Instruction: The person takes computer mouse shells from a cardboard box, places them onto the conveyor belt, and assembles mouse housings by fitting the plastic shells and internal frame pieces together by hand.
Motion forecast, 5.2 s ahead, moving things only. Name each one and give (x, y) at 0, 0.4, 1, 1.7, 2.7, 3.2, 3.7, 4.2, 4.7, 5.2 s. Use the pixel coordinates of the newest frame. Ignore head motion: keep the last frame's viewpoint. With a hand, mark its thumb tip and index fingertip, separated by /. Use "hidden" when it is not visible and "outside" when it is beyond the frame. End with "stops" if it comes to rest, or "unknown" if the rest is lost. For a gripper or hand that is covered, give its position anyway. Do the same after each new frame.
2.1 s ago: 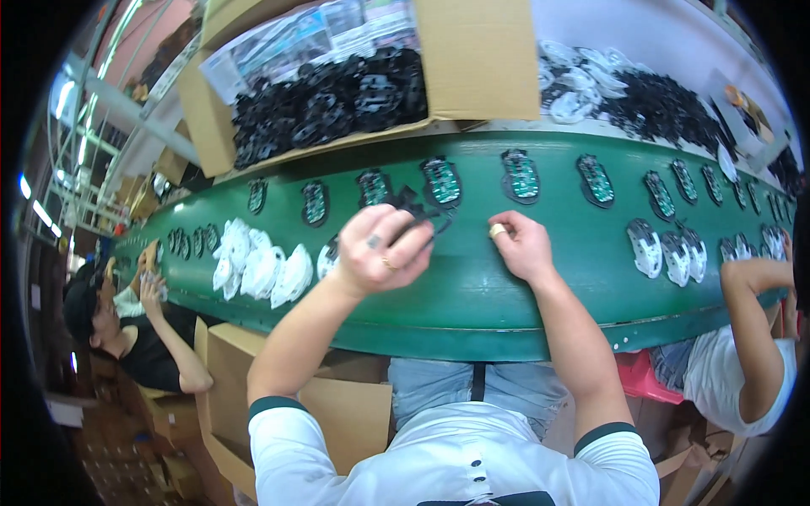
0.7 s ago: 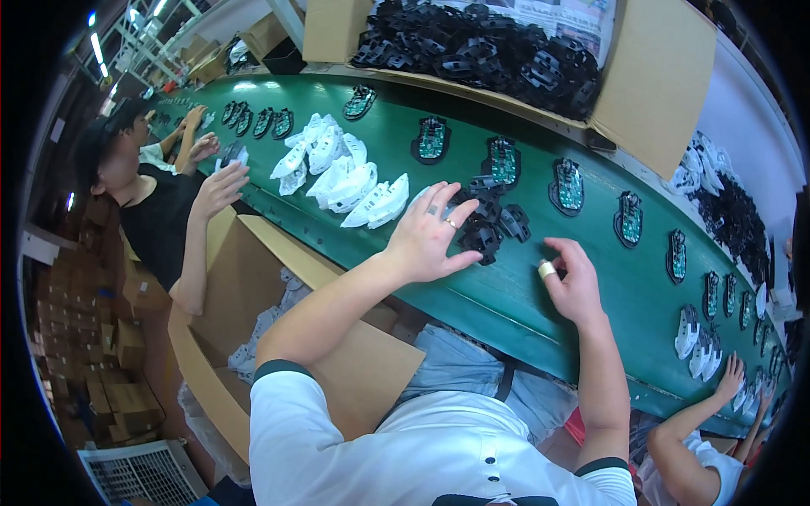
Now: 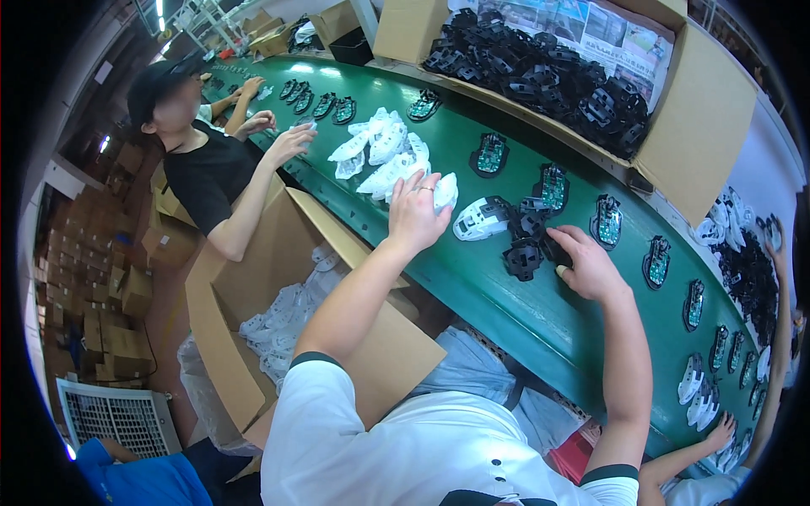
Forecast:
white mouse shell: (443, 192) (463, 190) (535, 209) (554, 244) (549, 296) (529, 306) (544, 291) (523, 296) (522, 300) (584, 315)
black plastic mouse frame: (554, 247) (582, 247) (592, 275) (572, 283) (558, 316) (549, 321) (540, 314) (528, 325) (530, 327) (598, 308)
left hand: (449, 208)/(441, 176) (473, 207)/(457, 177) (526, 211)/(524, 191) (551, 262)/(554, 230) (562, 299)/(567, 260) (549, 312)/(562, 292) (560, 308)/(574, 265) (543, 320)/(550, 271) (541, 324)/(549, 276) (579, 329)/(587, 288)
right hand: (569, 268)/(553, 229) (585, 275)/(577, 236) (586, 297)/(612, 253) (596, 294)/(590, 265) (556, 323)/(557, 292) (546, 331)/(542, 299) (546, 306)/(569, 276) (535, 316)/(546, 292) (541, 314)/(551, 288) (607, 316)/(608, 287)

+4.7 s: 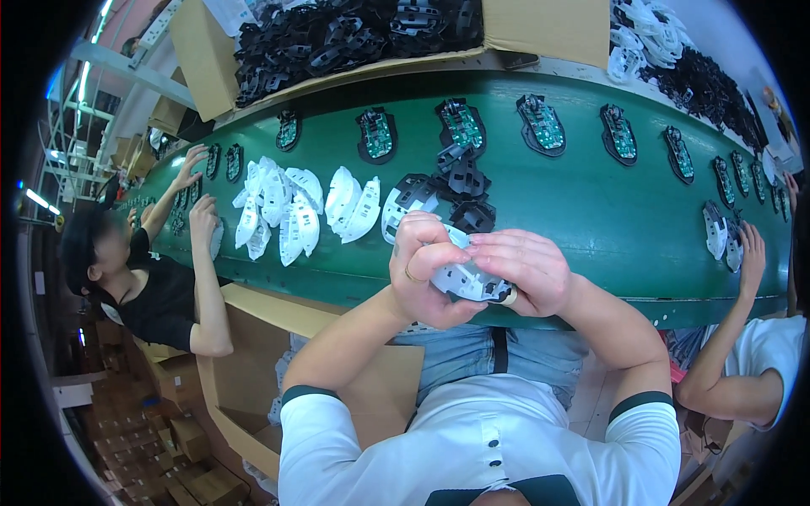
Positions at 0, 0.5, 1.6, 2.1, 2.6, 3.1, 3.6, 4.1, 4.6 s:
white mouse shell: (463, 276) (530, 260) (682, 248) stops
black plastic mouse frame: (494, 291) (543, 238) (681, 226) stops
white mouse shell: hidden hidden (392, 197) (489, 223) (479, 212) (518, 261) (515, 262) (490, 280) (507, 261)
black plastic mouse frame: hidden hidden hidden (537, 233) (525, 239) (549, 247) (552, 243) hidden hidden
white mouse shell: hidden hidden (437, 211) (445, 199) (456, 183) stops
left hand: (489, 304)/(463, 252) (542, 273)/(526, 222) (449, 233)/(418, 190) (491, 245)/(496, 214) (485, 230)/(485, 206) (526, 266)/(532, 245) (508, 258)/(532, 234) (472, 260)/(513, 257) (501, 259)/(513, 236)
right hand: (486, 290)/(477, 260) (568, 236)/(552, 200) (553, 254)/(521, 233) (564, 236)/(548, 223) (539, 256)/(531, 241) (553, 228)/(548, 221) (559, 250)/(537, 225) (543, 319)/(520, 270) (546, 309)/(534, 237)

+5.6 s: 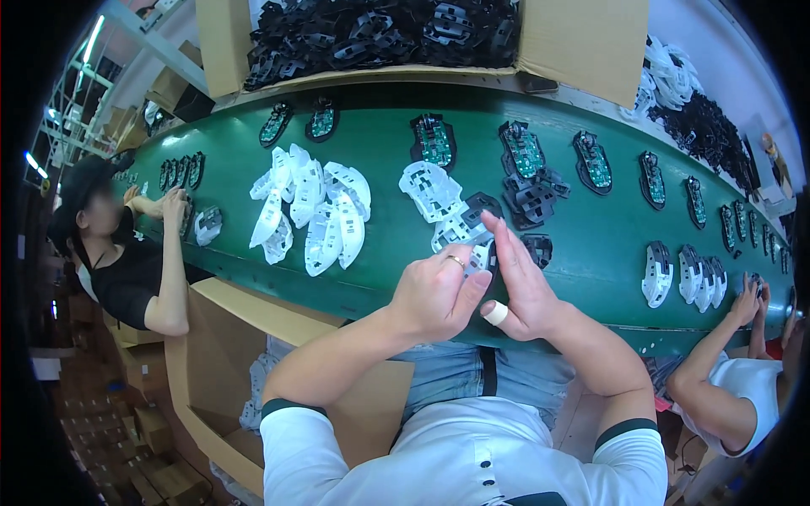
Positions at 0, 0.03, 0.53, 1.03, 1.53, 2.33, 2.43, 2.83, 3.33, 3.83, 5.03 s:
bunch of black plastic frames: (534, 199) (534, 199) (534, 199) (534, 199) (534, 199) (534, 199) (534, 199) (534, 199) (534, 199) (531, 221) hidden
white mouse shell: (476, 257) (476, 257) (481, 270) (457, 333) (482, 292) (441, 310) (445, 310) (584, 235) (603, 272) stops
black plastic mouse frame: (491, 257) (490, 257) (516, 264) (514, 276) (512, 288) (461, 327) (463, 328) (601, 217) (606, 232) (611, 246) (611, 246)
white mouse shell: (430, 190) (430, 190) (430, 190) (430, 190) (430, 190) (430, 190) (430, 190) (430, 190) (425, 188) (407, 193) (339, 167)
black plastic mouse frame: hidden hidden hidden hidden hidden hidden hidden hidden hidden (544, 198) (500, 218)
left hand: (485, 274)/(475, 267) (485, 273)/(474, 267) (470, 282)/(468, 241) (469, 344)/(497, 306) (478, 317)/(487, 275) (451, 340)/(436, 304) (451, 337)/(434, 305) (455, 274)/(453, 231) (450, 248)/(447, 196) (436, 242)/(424, 211) (356, 197)/(347, 184)
right hand: (474, 309)/(498, 219) (475, 308)/(496, 219) (488, 296)/(501, 240) (485, 336)/(461, 295) (483, 331)/(484, 267) (463, 336)/(449, 298) (462, 334)/(451, 300) (627, 214)/(607, 218) (558, 220)/(569, 173) (511, 276)/(522, 213) (498, 236)/(492, 189)

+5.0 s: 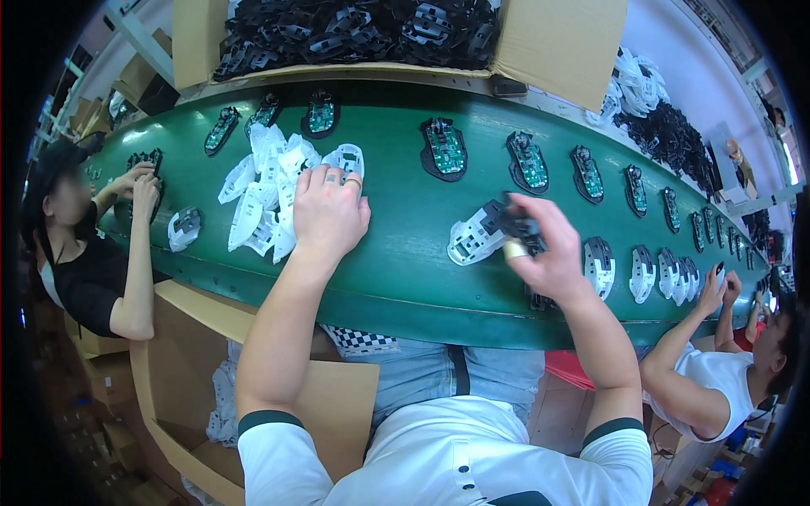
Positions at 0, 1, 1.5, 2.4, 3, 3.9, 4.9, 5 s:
white mouse shell: (344, 167) (387, 169) (395, 166) (398, 172) (432, 168) (402, 157) stops
white mouse shell: hidden hidden hidden hidden hidden (428, 190) (451, 230) (448, 235)
black plastic mouse frame: hidden hidden hidden hidden hidden (492, 217) (469, 239) (468, 242)
black plastic mouse frame: (519, 225) (570, 265) (591, 241) (557, 231) hidden hidden hidden hidden
left hand: (359, 199)/(350, 185) (404, 200)/(398, 188) (409, 200)/(399, 185) (406, 211)/(400, 195) (417, 200)/(412, 184) (401, 213)/(394, 195) (440, 267)/(435, 241) (441, 271)/(439, 246)
right hand: (514, 242)/(515, 198) (571, 271)/(568, 244) (586, 246)/(590, 225) (561, 262)/(555, 251) (429, 243)/(426, 222) (500, 240)/(502, 199) (471, 255)/(459, 221) (469, 257)/(459, 221)

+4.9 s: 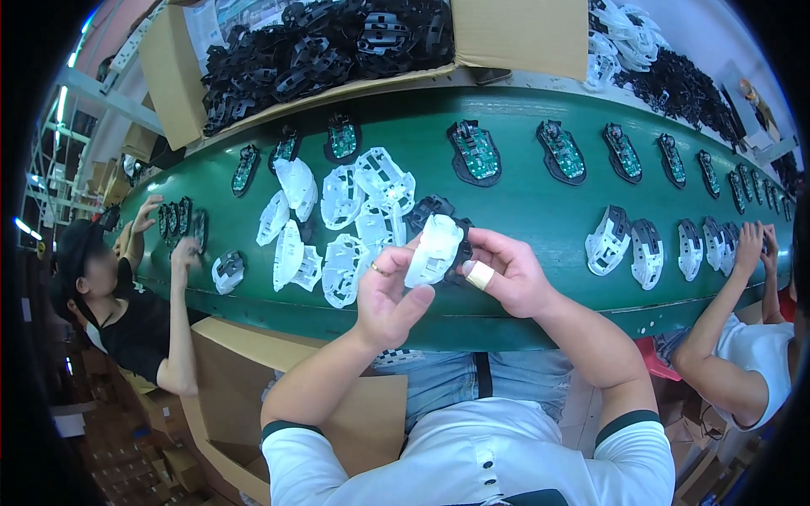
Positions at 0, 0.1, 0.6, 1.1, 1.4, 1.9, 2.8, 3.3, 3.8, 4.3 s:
white mouse shell: (434, 250) (435, 254) (432, 280) (425, 306) (420, 307) (439, 287) (402, 313) (521, 212) (533, 218) (533, 218)
black plastic mouse frame: (462, 253) (461, 257) (470, 278) (451, 308) (451, 310) (441, 316) (424, 326) (533, 189) (527, 194) (527, 194)
left hand: (426, 292)/(421, 264) (428, 295)/(426, 267) (437, 309)/(438, 293) (388, 285)/(409, 289) (400, 299)/(414, 288) (445, 299)/(430, 245) (405, 334)/(390, 296) (387, 249)/(374, 208) (387, 262)/(383, 208) (369, 247)/(360, 213)
right hand: (465, 270)/(453, 234) (463, 273)/(453, 234) (458, 309)/(442, 255) (436, 337)/(419, 285) (437, 336)/(417, 284) (438, 301)/(427, 261) (416, 324)/(400, 295) (552, 175)/(535, 165) (454, 231)/(441, 207) (444, 238)/(433, 224)

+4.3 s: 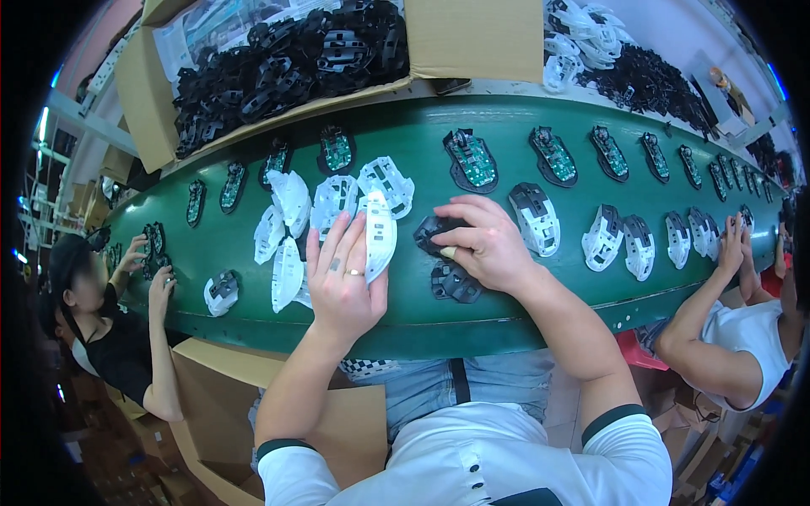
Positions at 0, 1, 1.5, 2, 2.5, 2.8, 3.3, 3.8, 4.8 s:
white mouse shell: (377, 235) (384, 267) (384, 279) (394, 312) (392, 302) (372, 324) (372, 311) (387, 282) (506, 226)
black plastic mouse frame: (439, 235) (437, 256) (415, 260) (429, 299) (416, 311) (393, 329) (396, 315) (408, 294) (490, 207)
left hand: (376, 260)/(367, 226) (384, 297)/(386, 263) (392, 316)/(398, 288) (412, 349)/(401, 313) (400, 318)/(377, 282) (386, 341)/(366, 303) (386, 329)/(373, 285) (381, 307)/(371, 262) (297, 238)/(286, 204)
right hand: (450, 247)/(440, 233) (433, 286)/(438, 217) (415, 297)/(420, 229) (412, 342)/(389, 290) (402, 316)/(391, 275) (394, 331)/(374, 296) (397, 325)/(386, 296) (411, 298)/(406, 276) (413, 294)/(409, 240)

